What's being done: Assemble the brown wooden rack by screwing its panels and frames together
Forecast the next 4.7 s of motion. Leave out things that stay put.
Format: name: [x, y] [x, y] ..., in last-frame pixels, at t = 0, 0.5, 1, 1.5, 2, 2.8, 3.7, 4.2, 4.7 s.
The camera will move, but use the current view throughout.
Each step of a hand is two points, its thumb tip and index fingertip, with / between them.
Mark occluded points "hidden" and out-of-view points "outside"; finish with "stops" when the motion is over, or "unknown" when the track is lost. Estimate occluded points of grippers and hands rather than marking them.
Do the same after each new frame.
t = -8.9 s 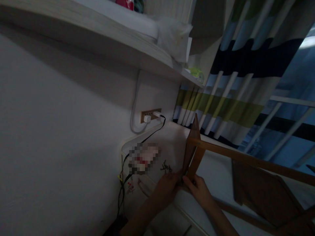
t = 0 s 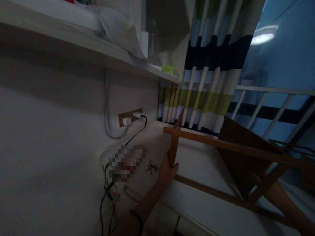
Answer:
left hand: [177, 163]/[171, 150] [177, 164]/[171, 150] [177, 164]/[171, 150] [177, 163]/[171, 150] [177, 163]/[171, 150] [176, 162]/[171, 149] [177, 162]/[171, 150] [148, 159]/[149, 152] [147, 177]/[151, 176]

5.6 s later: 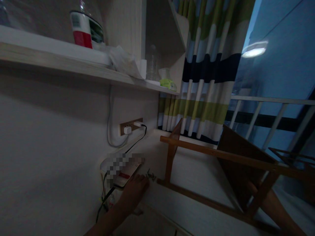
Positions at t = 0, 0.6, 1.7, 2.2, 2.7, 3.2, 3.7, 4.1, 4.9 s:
brown wooden rack frame with end panel: [239, 159] [239, 159] [239, 159] [239, 159] [239, 159] [249, 163] [249, 164] [247, 163] [240, 161]
left hand: [146, 184]/[148, 185] [169, 196]/[170, 200] [215, 161]/[212, 161] [265, 149]/[268, 144] [276, 155]/[270, 157] [276, 160]/[267, 148] [260, 152]/[259, 145] [266, 157]/[262, 145] [257, 159]/[261, 150]
right hand: [245, 182]/[245, 177] [244, 179]/[241, 177] [245, 176]/[238, 174] [241, 175]/[236, 175] [309, 211]/outside [261, 146]/[252, 148] [256, 150]/[250, 151] [256, 152]/[252, 152] outside

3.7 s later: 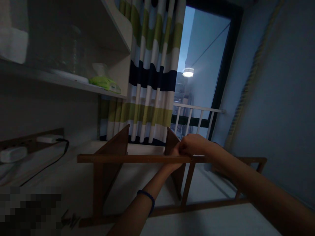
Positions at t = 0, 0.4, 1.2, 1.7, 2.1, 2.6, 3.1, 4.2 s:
brown wooden rack frame with end panel: [187, 159] [186, 160] [182, 159] [181, 158] [182, 156] [182, 155] [183, 153] [181, 157]
dark brown wooden shelf panel: [176, 169] [176, 169] [177, 165] [182, 167] [184, 168] [185, 170] [188, 172] [184, 172]
small dark screw: hidden hidden [206, 140] [205, 155] [203, 158] [199, 160] [197, 163] hidden
left hand: [188, 150]/[187, 144] [190, 154]/[189, 145] [186, 157]/[188, 148] [188, 158]/[193, 151] [189, 165]/[194, 153] [195, 166]/[194, 155] [196, 164]/[195, 156] [194, 166]/[195, 158]
right hand: [184, 150]/[181, 151] [185, 152]/[183, 152] [209, 142]/[209, 141] [208, 157]/[205, 154] [207, 161]/[205, 158] [204, 163]/[202, 159] [202, 167]/[201, 164] [196, 167]/[191, 163]

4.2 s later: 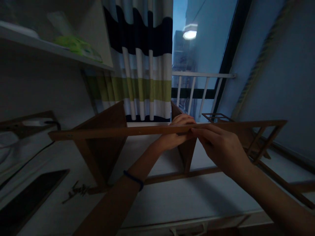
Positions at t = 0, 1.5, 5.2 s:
right hand: [198, 136]/[191, 132] [196, 130]/[202, 130] [194, 131]/[186, 125]

